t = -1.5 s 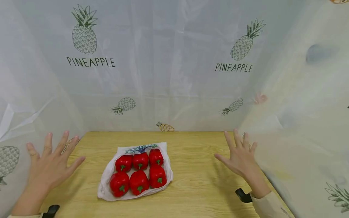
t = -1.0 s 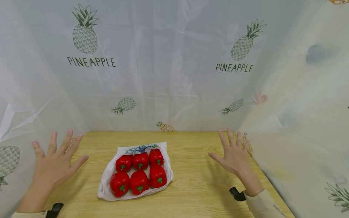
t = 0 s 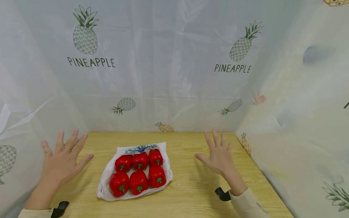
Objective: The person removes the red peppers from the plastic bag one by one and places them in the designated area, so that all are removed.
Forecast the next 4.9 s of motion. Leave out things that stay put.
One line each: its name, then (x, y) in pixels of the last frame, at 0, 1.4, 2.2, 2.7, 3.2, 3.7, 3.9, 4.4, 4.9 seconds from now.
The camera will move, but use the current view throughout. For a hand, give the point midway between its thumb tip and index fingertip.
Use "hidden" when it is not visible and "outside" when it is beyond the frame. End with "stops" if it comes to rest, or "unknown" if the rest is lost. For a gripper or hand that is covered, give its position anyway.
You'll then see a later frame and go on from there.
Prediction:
left hand: (88, 146) (97, 149) (102, 157) (105, 165) (106, 171) (108, 175) (110, 175) stops

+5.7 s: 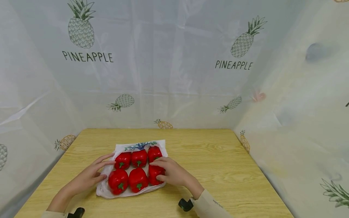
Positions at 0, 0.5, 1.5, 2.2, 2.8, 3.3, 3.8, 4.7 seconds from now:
red bell pepper: (156, 174) (156, 174) (156, 174) (170, 158) (186, 151) stops
right hand: (152, 174) (153, 176) (153, 175) (168, 159) (185, 151) (188, 151) (188, 150) (187, 147)

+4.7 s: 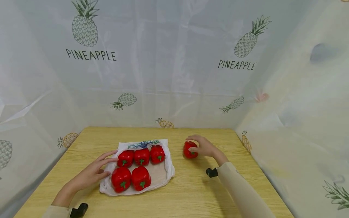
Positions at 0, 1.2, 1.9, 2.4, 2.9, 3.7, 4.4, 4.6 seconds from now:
red bell pepper: (141, 179) (141, 179) (141, 179) (141, 179) (140, 179) (141, 178) (146, 170) (148, 167)
right hand: (188, 146) (160, 154) (145, 169) (140, 179) (138, 182) (138, 182) (144, 173) (147, 170)

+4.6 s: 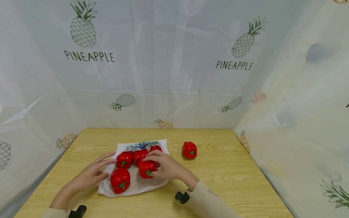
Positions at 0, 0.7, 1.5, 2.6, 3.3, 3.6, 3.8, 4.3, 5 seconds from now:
red bell pepper: (147, 168) (172, 149) (203, 140) (206, 148) stops
right hand: (146, 170) (171, 151) (204, 141) (207, 148) (207, 151) (208, 150) (207, 150) (208, 151) (204, 146)

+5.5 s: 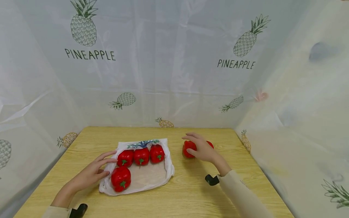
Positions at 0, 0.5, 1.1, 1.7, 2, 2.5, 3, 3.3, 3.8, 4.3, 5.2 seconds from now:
red bell pepper: (121, 179) (121, 179) (121, 179) (121, 179) (121, 179) (121, 179) (120, 180) (121, 179) (127, 177) (138, 173) (158, 168)
right hand: (185, 146) (157, 155) (138, 164) (125, 175) (123, 178) (121, 180) (119, 180) (120, 181) (126, 178) (136, 175) (159, 170)

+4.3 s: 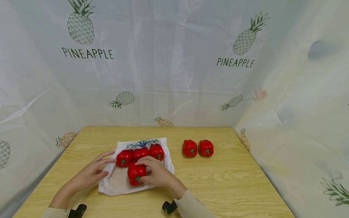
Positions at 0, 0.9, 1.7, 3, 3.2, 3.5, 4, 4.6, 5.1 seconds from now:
red bell pepper: (137, 173) (157, 167) (196, 148) (226, 143) (225, 144) (224, 145) (222, 147) stops
right hand: (136, 175) (158, 170) (199, 151) (230, 144) (228, 145) (228, 146) (226, 147) stops

